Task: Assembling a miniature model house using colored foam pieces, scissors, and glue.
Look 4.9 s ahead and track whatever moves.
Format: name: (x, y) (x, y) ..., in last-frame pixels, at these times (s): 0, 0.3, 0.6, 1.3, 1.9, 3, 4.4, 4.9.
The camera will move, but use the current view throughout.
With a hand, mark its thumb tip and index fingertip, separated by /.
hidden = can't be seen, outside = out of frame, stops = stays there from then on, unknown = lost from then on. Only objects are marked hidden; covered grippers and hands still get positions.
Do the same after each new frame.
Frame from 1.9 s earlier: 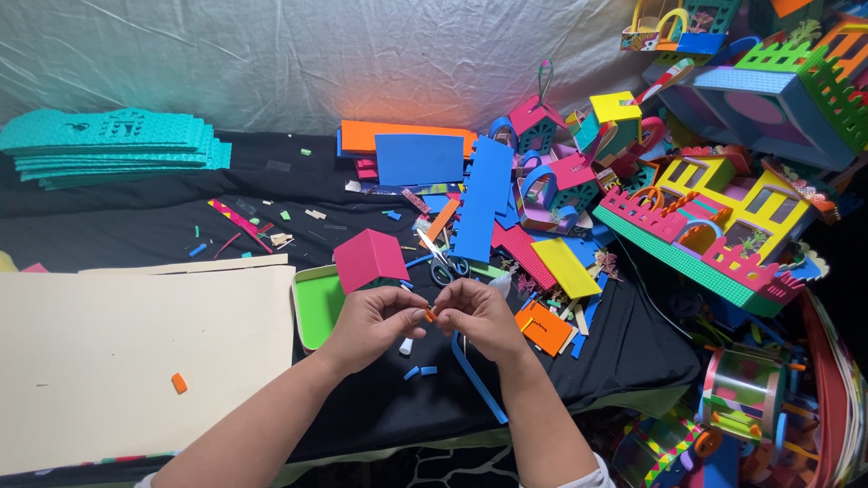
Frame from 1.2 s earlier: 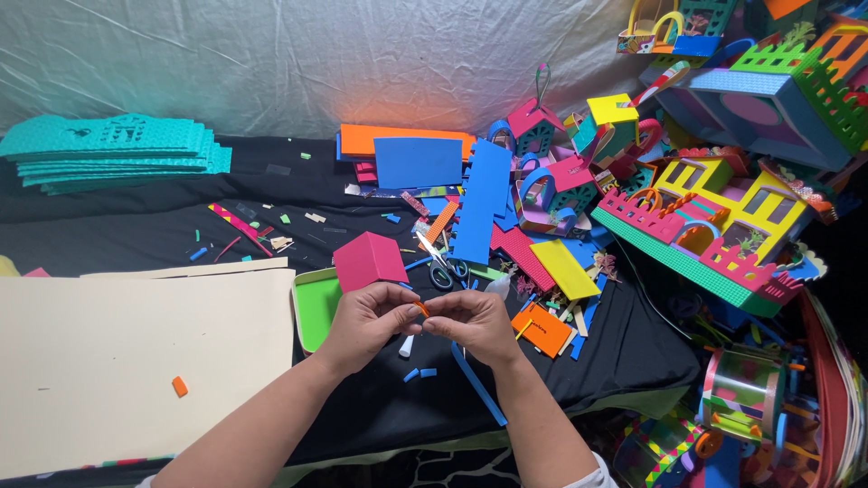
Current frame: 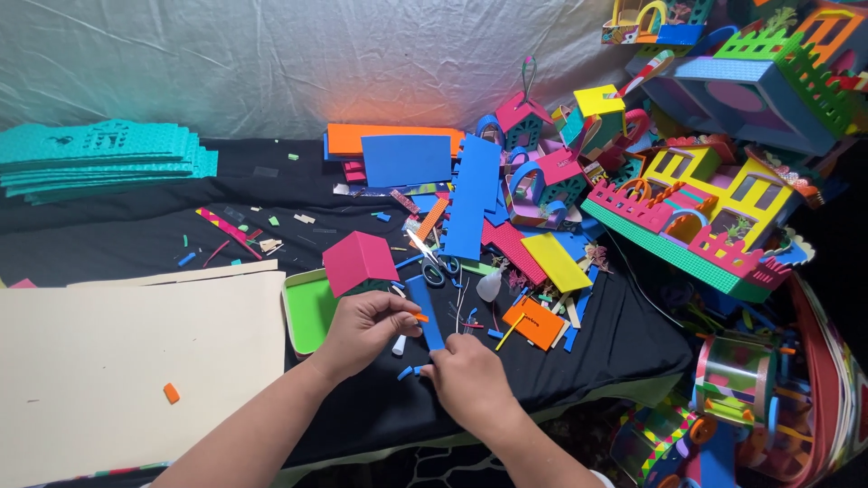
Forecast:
small white glue bottle: (490, 286) (490, 286) (486, 287) (482, 309) (498, 323) (483, 319) stops
left hand: (413, 316)/(421, 312) (420, 326)/(428, 320) (422, 326)/(428, 323) (426, 340)/(428, 336) (421, 319)/(434, 316) stops
right hand: (425, 370)/(435, 358) (500, 312)/(509, 305) (475, 304)/(488, 280) (482, 312)/(473, 301) (508, 327)/(508, 312) (495, 320)/(488, 309) stops

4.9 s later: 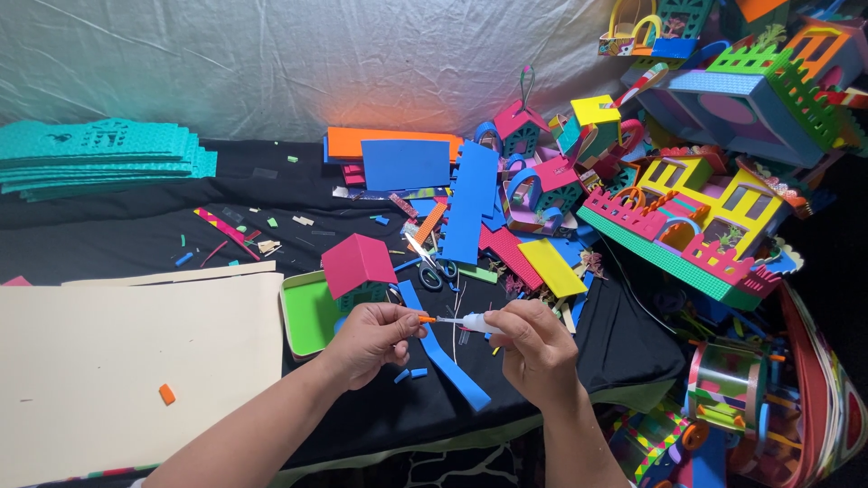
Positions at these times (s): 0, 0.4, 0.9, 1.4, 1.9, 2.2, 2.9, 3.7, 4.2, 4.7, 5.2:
small white glue bottle: (483, 323) (480, 327) (483, 326) (484, 324) (513, 282) (482, 286) (475, 289) stops
left hand: (418, 317)/(428, 319) (420, 319)/(430, 322) (420, 319)/(431, 321) (420, 318)/(431, 322) (422, 329)/(436, 316) (424, 329)/(437, 322) (430, 331)/(431, 326) (415, 335)/(425, 333) (426, 337)/(435, 332) (427, 336)/(434, 333) (433, 335)/(436, 332)
right hand: (496, 324)/(488, 316) (495, 330)/(488, 321) (498, 328)/(491, 319) (497, 329)/(493, 317) (513, 287)/(505, 277) (473, 299)/(475, 281) (506, 292)/(513, 270) (441, 341)/(437, 340) stops

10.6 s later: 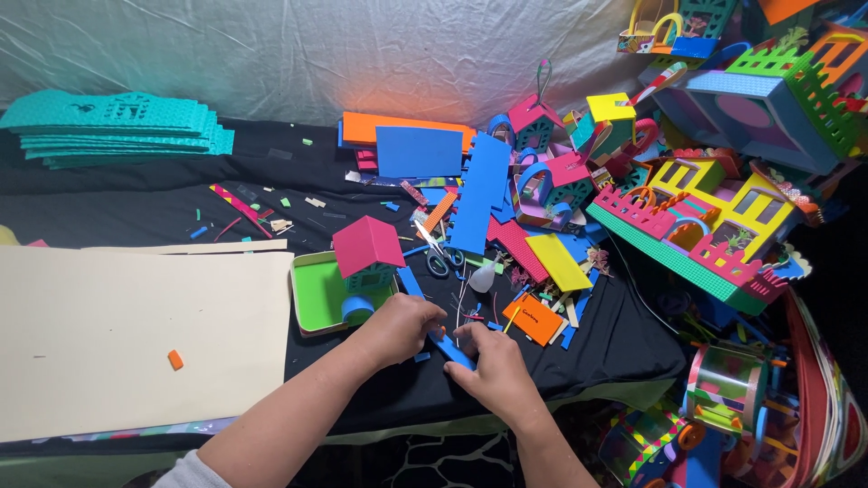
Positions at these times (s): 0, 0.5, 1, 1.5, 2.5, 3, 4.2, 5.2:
small orange foam piece: (442, 329) (441, 305) (446, 310) (456, 309) (445, 284) hidden hidden (440, 283)
long blue foam strip: (446, 346) (456, 313) (452, 319) (461, 296) (447, 273) (447, 283) (448, 284) (443, 269)
left hand: (432, 324)/(444, 315) (438, 306)/(446, 292) (440, 305)/(447, 294) (442, 301)/(443, 306) (426, 291)/(428, 274) (429, 300)/(436, 282) (426, 301)/(432, 286) (416, 284)/(428, 271)
right hand: (445, 368)/(455, 337) (465, 328)/(466, 302) (462, 315)/(460, 289) (469, 325)/(470, 314) (469, 295)/(474, 295) (453, 286)/(443, 284) (444, 291)/(441, 292) (472, 291)/(471, 281)

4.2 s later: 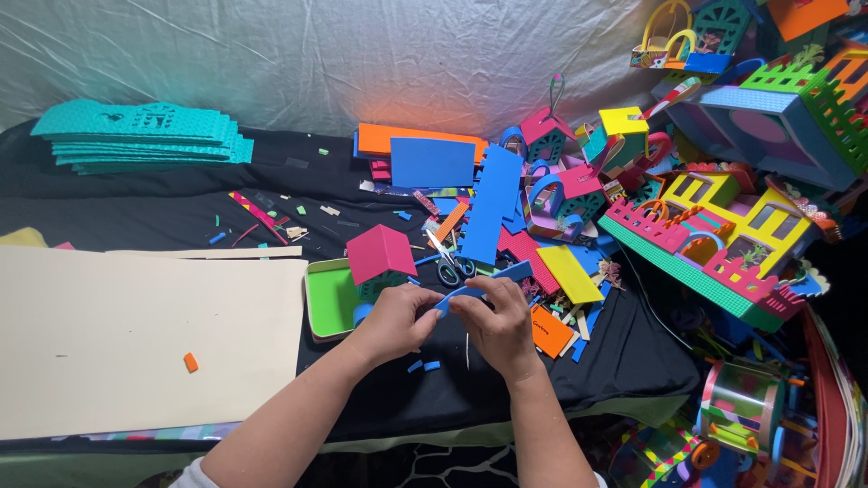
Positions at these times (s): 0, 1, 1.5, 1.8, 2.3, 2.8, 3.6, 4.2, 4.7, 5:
small orange foam piece: hidden (450, 292) (461, 294) (457, 302) (455, 299) hidden hidden hidden (456, 313) (455, 310)
left hand: (436, 310)/(442, 295) (427, 293)/(438, 281) (442, 298)/(453, 282) (446, 304)/(455, 277) (444, 303)/(450, 271) (452, 306)/(448, 268) (450, 314)/(459, 283) (449, 313)/(462, 289) (445, 309)/(453, 290) (447, 315)/(452, 297)
right hand: (454, 301)/(452, 301) (482, 301)/(481, 291) (475, 307)/(466, 279) (458, 318)/(455, 290) (456, 310)/(459, 282) (449, 319)/(456, 290) (460, 313)/(465, 286) (459, 310)/(490, 272) (479, 324)/(488, 320) (467, 308)/(459, 301)

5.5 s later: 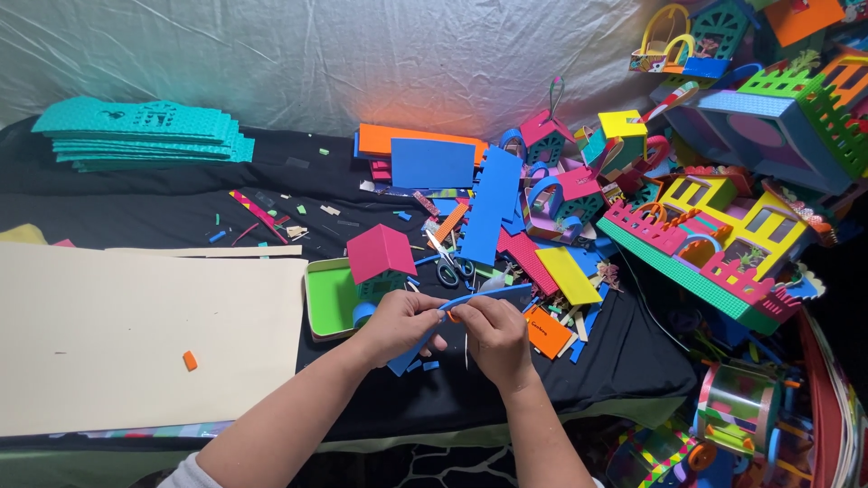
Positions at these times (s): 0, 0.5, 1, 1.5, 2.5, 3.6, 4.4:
long blue foam strip: (456, 301) (455, 301) (453, 299) (460, 294) (455, 292) (383, 231) (321, 251)
left hand: (443, 315)/(450, 301) (443, 315)/(447, 301) (438, 314)/(446, 298) (438, 306)/(451, 286) (442, 302)/(450, 272) (322, 232)/(341, 217) (313, 291)/(314, 277)
right hand: (457, 306)/(451, 307) (458, 304)/(452, 305) (447, 310)/(442, 308) (445, 338)/(464, 299) (461, 305)/(465, 278) (440, 235)/(433, 210) (342, 263)/(336, 245)

